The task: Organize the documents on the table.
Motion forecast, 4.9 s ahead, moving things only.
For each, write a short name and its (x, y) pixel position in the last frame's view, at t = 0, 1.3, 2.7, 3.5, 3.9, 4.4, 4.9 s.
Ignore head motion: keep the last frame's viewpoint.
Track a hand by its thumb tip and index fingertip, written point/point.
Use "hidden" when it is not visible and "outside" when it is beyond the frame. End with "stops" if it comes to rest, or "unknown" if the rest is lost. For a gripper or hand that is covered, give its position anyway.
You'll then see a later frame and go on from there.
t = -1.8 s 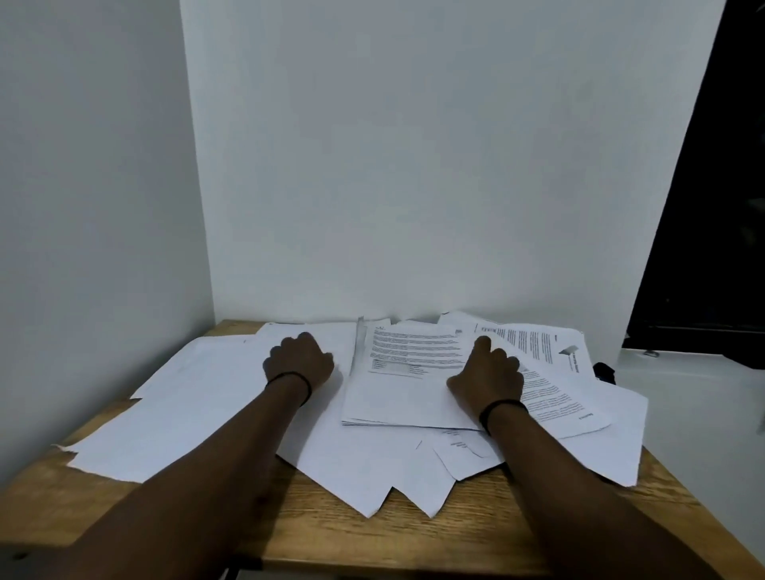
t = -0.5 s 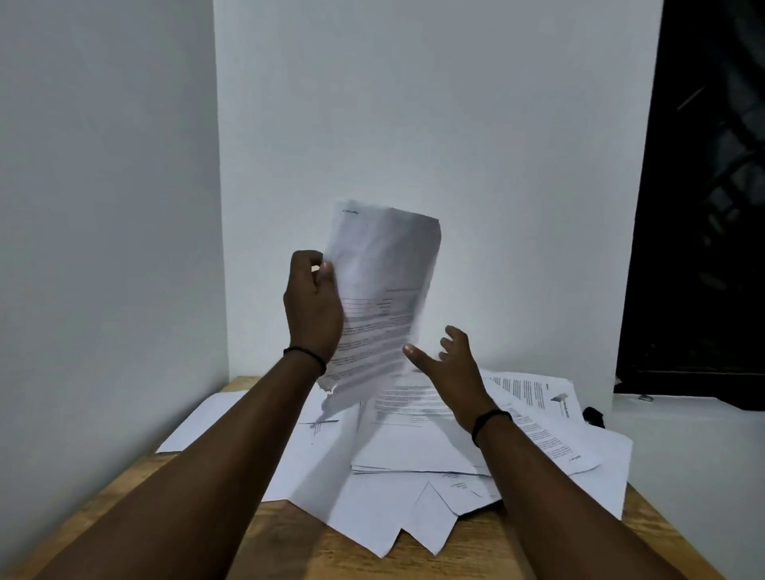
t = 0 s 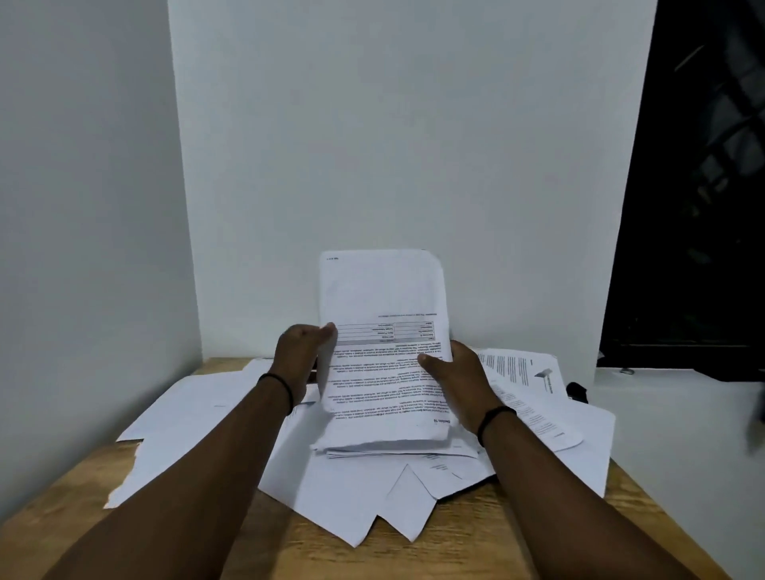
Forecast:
stack of printed pages: (400, 447) (400, 447) (391, 412) (393, 329) (362, 341) (331, 379) (344, 384)
printed sheet with ragged top: (382, 347) (358, 324) (393, 404) (395, 330) (369, 341) (340, 380) (349, 385)
blank sheet with torn edge: (179, 442) (179, 442) (179, 442) (179, 442) (179, 442) (207, 448) (260, 437)
left hand: (334, 326)/(327, 338) (367, 350)/(367, 335) (361, 379)/(361, 374) (364, 355)/(362, 350) (275, 347)/(273, 369) (228, 411)/(190, 409) (270, 391)/(259, 402)
right hand: (418, 358)/(419, 346) (380, 372)/(361, 362) (424, 384)/(452, 388) (409, 362)/(419, 344) (386, 359)/(390, 338) (354, 385)/(357, 366) (364, 394)/(367, 373)

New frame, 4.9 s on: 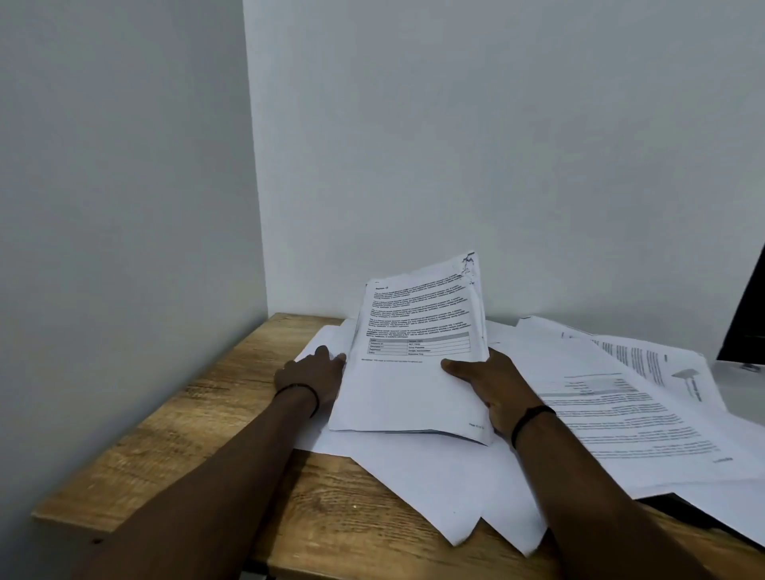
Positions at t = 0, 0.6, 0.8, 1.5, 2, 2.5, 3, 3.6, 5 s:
stack of printed pages: (416, 353) (387, 291) (319, 253) (223, 415) (236, 443) (242, 419) stops
printed sheet with ragged top: (416, 353) (387, 291) (322, 253) (226, 413) (237, 435) (242, 419) stops
printed sheet with text and table: (610, 407) (610, 407) (610, 407) (610, 407) (610, 407) (610, 407) (618, 400) (543, 353) (534, 364)
left hand: (338, 354)/(326, 363) (344, 286)/(352, 280) (260, 247)/(267, 237) (148, 388)/(138, 383) (245, 360)/(231, 360) (455, 346)/(443, 340) (470, 366)/(443, 341) (461, 369)/(430, 351) (458, 381)/(479, 353)
right hand: (443, 368)/(445, 344) (419, 313)/(424, 288) (354, 289)/(367, 264) (254, 411)/(281, 404) (321, 384)/(340, 396) (518, 379)/(541, 371) (526, 365)/(525, 367) (540, 356)/(523, 354) (520, 378)/(532, 384)

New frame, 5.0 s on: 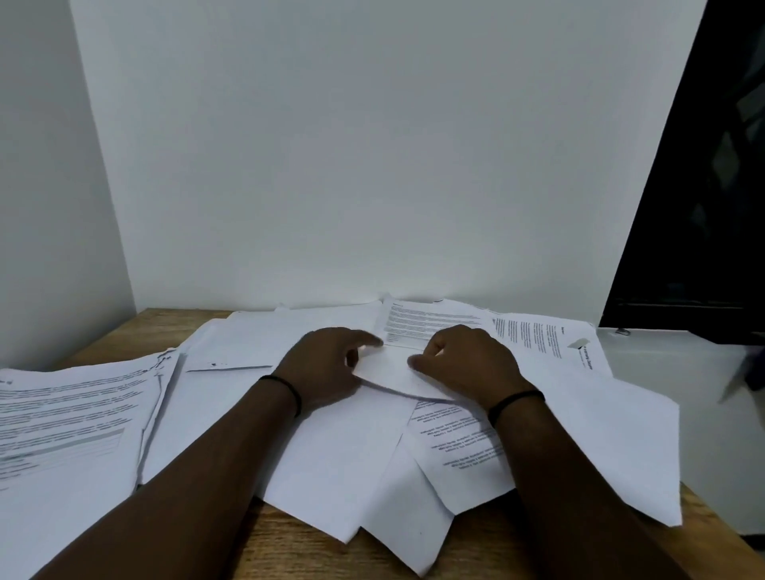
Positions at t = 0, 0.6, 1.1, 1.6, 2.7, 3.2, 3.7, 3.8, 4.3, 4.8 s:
printed sheet with text and table: (430, 347) (474, 364) (517, 370) stops
white printed sheet: (335, 437) (335, 410) (331, 422) (333, 378) (450, 346) (471, 293) (370, 250) (383, 244) (407, 282) (445, 343)
left hand: (357, 372)/(379, 339) (364, 356)/(306, 337) (331, 348)/(296, 331) (292, 275)/(316, 295) (386, 323)/(353, 300) (371, 301)/(353, 355) (379, 319)/(364, 294) (383, 319)/(364, 271) (346, 284)/(363, 298) (388, 352)/(372, 363)
right hand: (421, 363)/(434, 368) (398, 367)/(406, 343) (393, 385)/(400, 356) (340, 347)/(343, 320) (437, 322)/(432, 324) (398, 315)/(398, 331) (435, 276)/(352, 319) (417, 283)/(346, 324) (418, 308)/(404, 307) (518, 332)/(524, 315)

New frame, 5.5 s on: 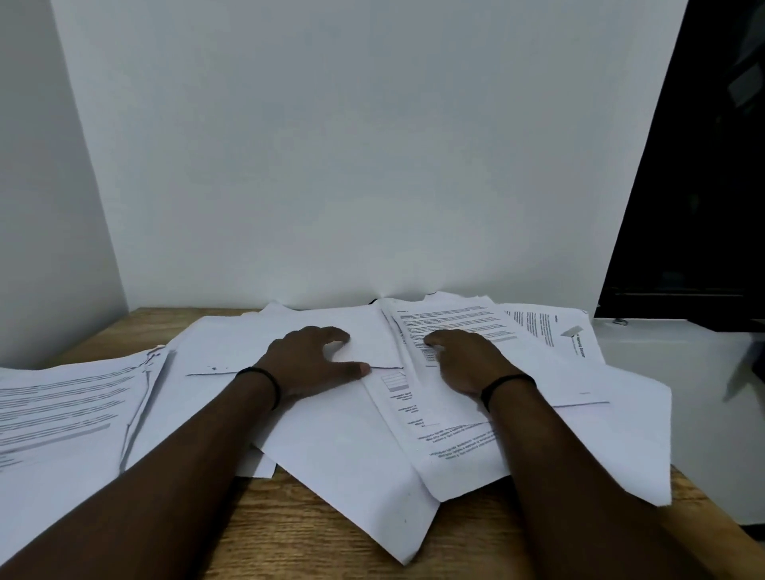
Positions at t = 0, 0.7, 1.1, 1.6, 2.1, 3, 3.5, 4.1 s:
white printed sheet: (293, 341) (306, 329) (310, 237) (346, 304) (489, 369) (497, 353) (490, 352) (490, 352)
white printed sheet: hidden hidden hidden hidden (301, 327) (298, 323) (307, 316) (339, 280)
left hand: (369, 369)/(349, 339) (316, 330)/(331, 328) (312, 281)/(274, 223) (326, 312)/(326, 298) (388, 301)/(426, 349) (346, 326)/(328, 308) (312, 323)/(310, 331) (314, 255)/(322, 258)
right hand: (445, 356)/(424, 345) (387, 353)/(381, 332) (420, 291)/(420, 300) (443, 311)/(454, 301) (419, 318)/(437, 336) (426, 327)/(430, 337) (402, 319)/(408, 321) (330, 367)/(365, 282)

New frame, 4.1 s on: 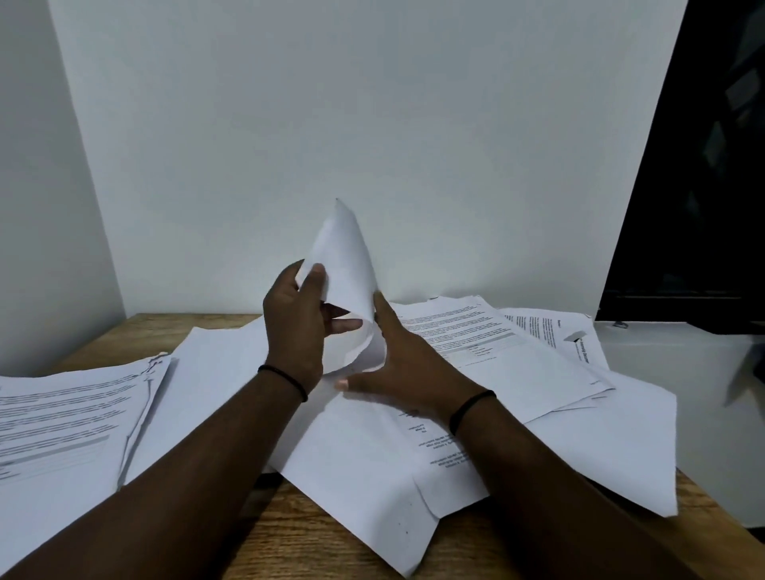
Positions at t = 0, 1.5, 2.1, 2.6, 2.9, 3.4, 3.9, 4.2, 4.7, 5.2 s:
white printed sheet: (343, 287) (381, 342) (368, 319) (473, 307) (466, 342) (489, 359) (494, 360) (506, 356) (433, 258) (482, 300)
left hand: (317, 262)/(325, 264) (337, 322)/(312, 340) (323, 335)/(330, 312) (345, 315)/(337, 324) (348, 331)/(344, 339) (354, 348)/(346, 355) (414, 334)/(392, 357) (426, 328)/(414, 326) (371, 220)/(383, 206) (437, 273)/(429, 247)
right hand: (333, 375)/(367, 288) (457, 299)/(479, 270) (348, 425)/(347, 321) (480, 320)/(451, 297) (436, 382)/(463, 362) (420, 357)/(443, 347) (454, 352)/(440, 348) (456, 348)/(445, 340) (470, 235)/(525, 226) (523, 284)/(526, 264)

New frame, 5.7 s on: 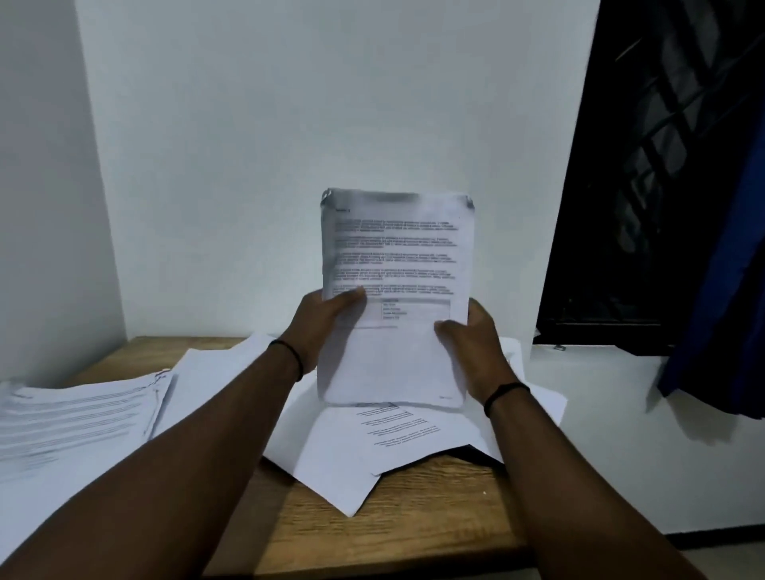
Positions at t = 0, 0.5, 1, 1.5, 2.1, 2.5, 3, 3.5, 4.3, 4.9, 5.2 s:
stack of printed pages: (60, 442) (60, 442) (60, 442) outside outside outside outside outside outside stops
white printed sheet: (394, 301) (132, 386) (16, 455) (16, 468) outside outside outside (10, 475) outside stops
blank sheet with torn edge: (209, 377) (209, 377) (209, 377) (209, 377) (209, 377) (209, 377) (209, 377) (209, 377) (185, 386) (225, 364) (241, 307)
blank white sheet: (323, 454) (323, 454) (323, 454) (323, 454) (323, 454) (323, 454) (323, 454) (323, 454) (298, 420) (298, 384) (286, 379)
left hand: (365, 295)/(366, 288) (106, 340)/(89, 351) outside outside outside outside outside (5, 393)/outside (261, 455)/(266, 375) (246, 372)/(248, 331) (220, 301)/(227, 270)
right hand: (437, 330)/(432, 307) (231, 376)/(225, 374) (142, 414)/(144, 416) (143, 418)/(150, 409) (76, 386)/(119, 392) (72, 318)/(102, 299) (76, 379)/(119, 364) (153, 415)/(149, 427) (258, 466)/(280, 385) (287, 413)/(307, 378) (268, 383)/(290, 363)

